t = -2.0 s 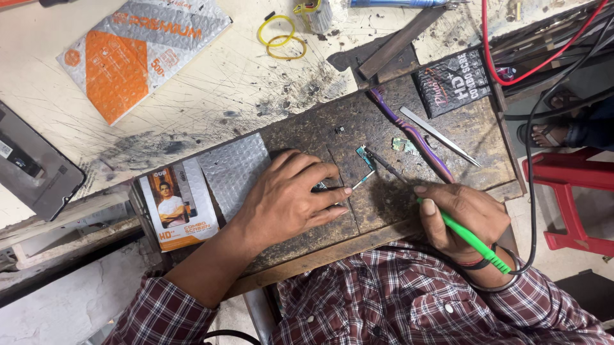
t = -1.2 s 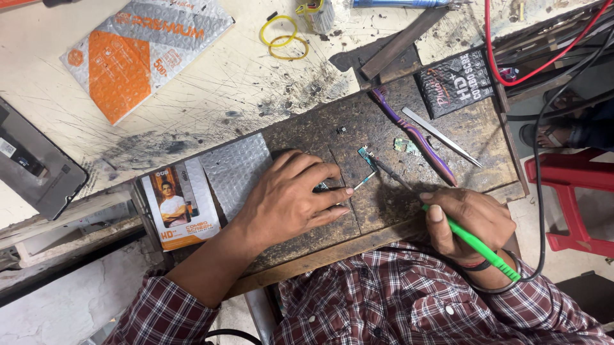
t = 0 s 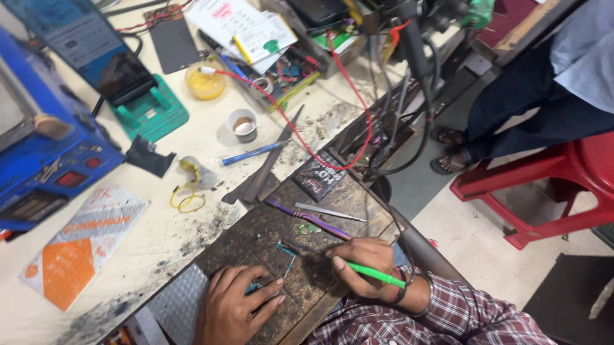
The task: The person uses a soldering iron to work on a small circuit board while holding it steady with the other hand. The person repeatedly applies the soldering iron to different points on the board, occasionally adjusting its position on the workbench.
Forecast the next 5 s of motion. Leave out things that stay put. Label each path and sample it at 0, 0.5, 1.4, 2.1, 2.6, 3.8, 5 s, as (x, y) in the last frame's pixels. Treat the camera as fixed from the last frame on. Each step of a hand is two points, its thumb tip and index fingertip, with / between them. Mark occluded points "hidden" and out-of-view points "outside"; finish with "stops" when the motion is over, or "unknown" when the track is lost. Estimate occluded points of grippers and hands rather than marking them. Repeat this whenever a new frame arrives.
green-handled soldering iron: (353, 266) (353, 262) (364, 253) (376, 257) (359, 252) (372, 242) (377, 245)
teal phone circuit board: (266, 284) (265, 287) (275, 284) (281, 285) (274, 277) stops
left hand: (277, 301)/(277, 283) (278, 299)/(275, 279) (276, 287)/(263, 263) (266, 276)/(264, 261) (241, 264)/(243, 253) (281, 282)/(263, 260) (287, 292)/(267, 258)
right hand: (339, 259)/(335, 255) (338, 258)/(333, 254) (355, 253)/(348, 249) (362, 250)/(355, 244) (343, 246)/(339, 244) (350, 231)/(346, 230) (354, 234)/(354, 233)

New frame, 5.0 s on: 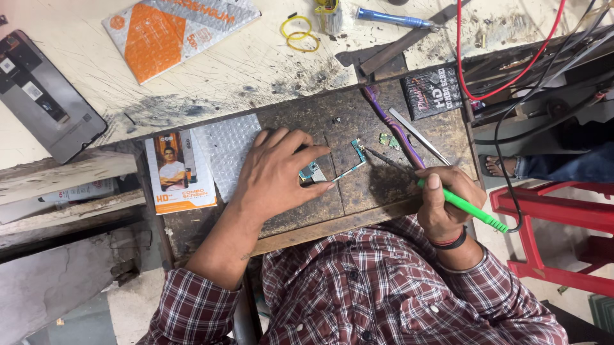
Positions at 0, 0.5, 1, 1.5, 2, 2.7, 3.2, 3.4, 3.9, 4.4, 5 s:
left hand: (326, 191)/(324, 151) (326, 191)/(325, 154) (328, 193)/(327, 156) (334, 195)/(337, 147) (336, 191)/(339, 151) (337, 187)/(340, 155) stops

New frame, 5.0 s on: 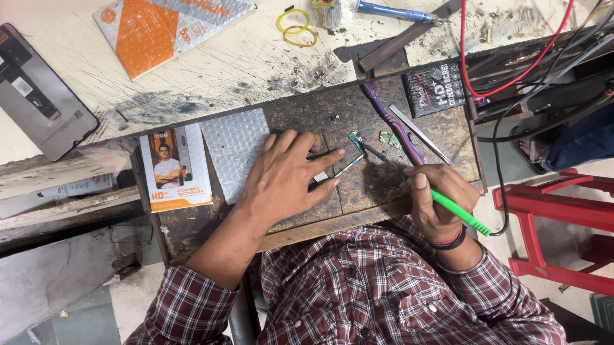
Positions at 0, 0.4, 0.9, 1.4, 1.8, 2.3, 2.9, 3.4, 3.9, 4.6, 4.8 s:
left hand: (336, 183)/(340, 155) (335, 184)/(340, 155) (332, 183)/(337, 154) (329, 183)/(335, 154) (329, 182)/(325, 138) (328, 185)/(327, 138) (329, 189)/(330, 154) (329, 191)/(330, 154) (330, 191)/(333, 168) (331, 189)/(334, 178) (331, 188)/(332, 178)
right hand: (420, 171)/(413, 170) (419, 170)/(414, 169) (419, 168)/(413, 169) (414, 169)/(407, 169) (428, 169)/(417, 167) (434, 182)/(424, 174) (418, 175)/(414, 177) stops

